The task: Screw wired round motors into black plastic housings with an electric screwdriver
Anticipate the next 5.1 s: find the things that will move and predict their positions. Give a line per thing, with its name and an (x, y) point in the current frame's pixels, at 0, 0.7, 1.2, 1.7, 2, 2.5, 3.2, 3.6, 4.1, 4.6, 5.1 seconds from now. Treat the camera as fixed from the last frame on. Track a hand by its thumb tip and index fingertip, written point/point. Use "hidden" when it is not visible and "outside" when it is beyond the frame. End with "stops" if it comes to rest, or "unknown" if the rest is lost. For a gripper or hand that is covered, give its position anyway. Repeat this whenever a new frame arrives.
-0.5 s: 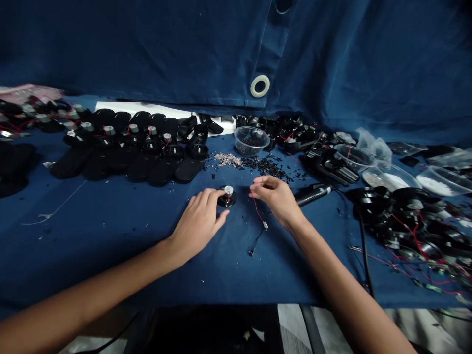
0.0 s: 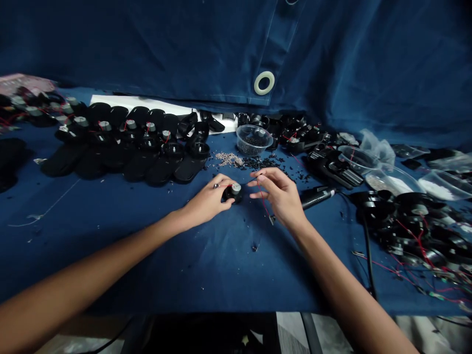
black electric screwdriver: (312, 199) (312, 199) (312, 199) (312, 199) (312, 199) (305, 202) (346, 172) (369, 165) (334, 168) (322, 164) (319, 162)
round motor with red wires: (235, 192) (237, 190) (238, 184) (237, 184) (236, 184) (237, 185) (237, 185) (240, 197) stops
left hand: (234, 200)/(240, 187) (236, 206)/(239, 203) (231, 198)/(235, 197) (231, 192)/(235, 191) (232, 193)/(238, 192) (235, 193)/(238, 193) (235, 195)/(237, 193) (237, 207)/(241, 207) stops
right hand: (260, 179)/(256, 177) (240, 202)/(233, 184) (239, 205)/(236, 195) (243, 194)/(236, 193) (242, 194)/(235, 193) (303, 185)/(329, 186) (354, 156)/(350, 160) (377, 151)/(362, 155) (339, 170)/(318, 160) (327, 166)/(308, 158) (317, 166)/(304, 160)

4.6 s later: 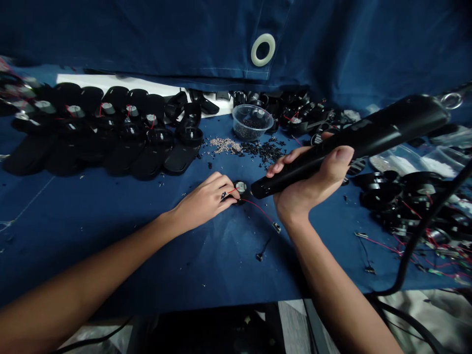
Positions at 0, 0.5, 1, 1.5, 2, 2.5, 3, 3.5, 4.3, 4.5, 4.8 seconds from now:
black electric screwdriver: (347, 144) (342, 141) (344, 143) (321, 120) (324, 120) (373, 150) (322, 191) (320, 204) stops
left hand: (237, 200)/(239, 199) (237, 200)/(239, 198) (236, 197)/(237, 195) (237, 200)/(236, 197) (237, 200)/(237, 197) (235, 200)/(236, 199) (234, 196)/(234, 199) (213, 146)/(216, 154) (222, 96)/(216, 93) (221, 92)/(215, 92) (216, 86)/(212, 86)
right hand: (352, 145)/(322, 137) (338, 147)/(318, 141) (279, 170)/(291, 145) (271, 150)/(272, 138) (269, 152)/(269, 140) (358, 144)/(348, 150) (305, 174)/(326, 171) (314, 182)/(346, 183) (340, 186)/(342, 189) (341, 186)/(341, 189) (331, 185)/(331, 189)

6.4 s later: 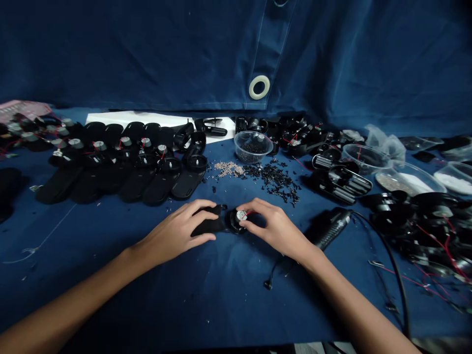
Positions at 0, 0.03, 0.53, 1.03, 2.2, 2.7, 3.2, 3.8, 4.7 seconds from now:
black electric screwdriver: (327, 232) (327, 232) (327, 232) (327, 232) (320, 243) (334, 232) (398, 209) (332, 201) (315, 196)
round motor with red wires: (240, 217) (239, 218) (237, 219) (237, 219) (226, 233) (229, 235) stops
black oval plastic housing: (212, 220) (212, 221) (222, 223) (222, 222) (252, 240) (251, 240) (250, 237) stops
left hand: (212, 237)/(217, 219) (213, 237)/(219, 220) (220, 238)/(228, 223) (222, 239)/(229, 223) (234, 233)/(222, 230) (239, 259)/(244, 224) (265, 182)/(259, 172) (252, 152)/(255, 148) (248, 154)/(250, 152)
right hand: (244, 222)/(238, 213) (243, 222)/(237, 213) (240, 225)/(233, 215) (240, 225)/(233, 215) (323, 211)/(347, 212) (335, 208)/(340, 213) (426, 199)/(413, 164) (352, 187)/(344, 195) (330, 185)/(318, 192)

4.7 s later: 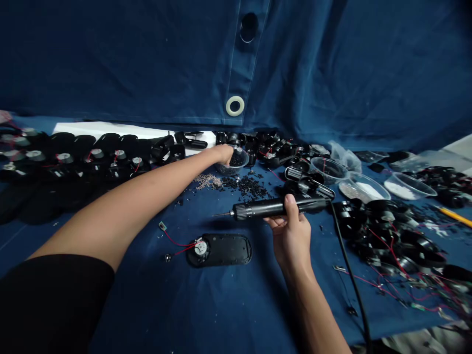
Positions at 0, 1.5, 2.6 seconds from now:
black electric screwdriver: (279, 207) (270, 214) (318, 214)
left hand: (226, 166)/(228, 164) (205, 228)/(210, 227) (211, 272)/(216, 233)
right hand: (290, 197)/(283, 204) (283, 203)/(275, 210) (330, 195)/(312, 202)

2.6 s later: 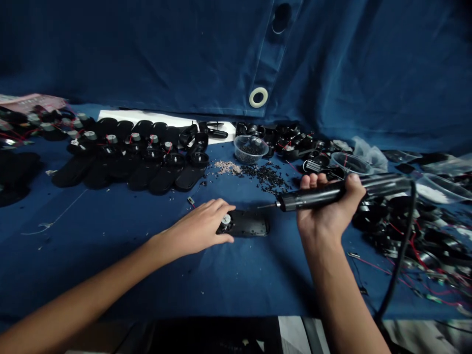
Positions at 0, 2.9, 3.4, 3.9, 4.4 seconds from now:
black electric screwdriver: (339, 192) hidden (271, 156) (269, 159) (275, 165)

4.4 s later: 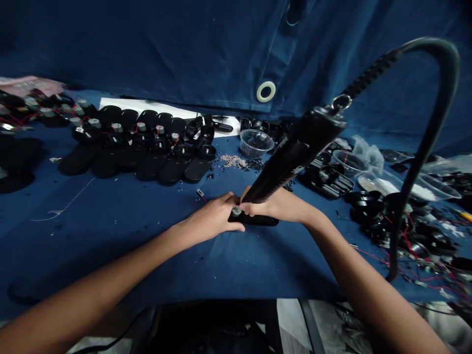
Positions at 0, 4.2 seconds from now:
black electric screwdriver: (291, 157) (296, 203)
left hand: (245, 229)/(245, 206) (136, 120)/(118, 114)
right hand: (243, 207)/(246, 208) (297, 223)/(285, 207)

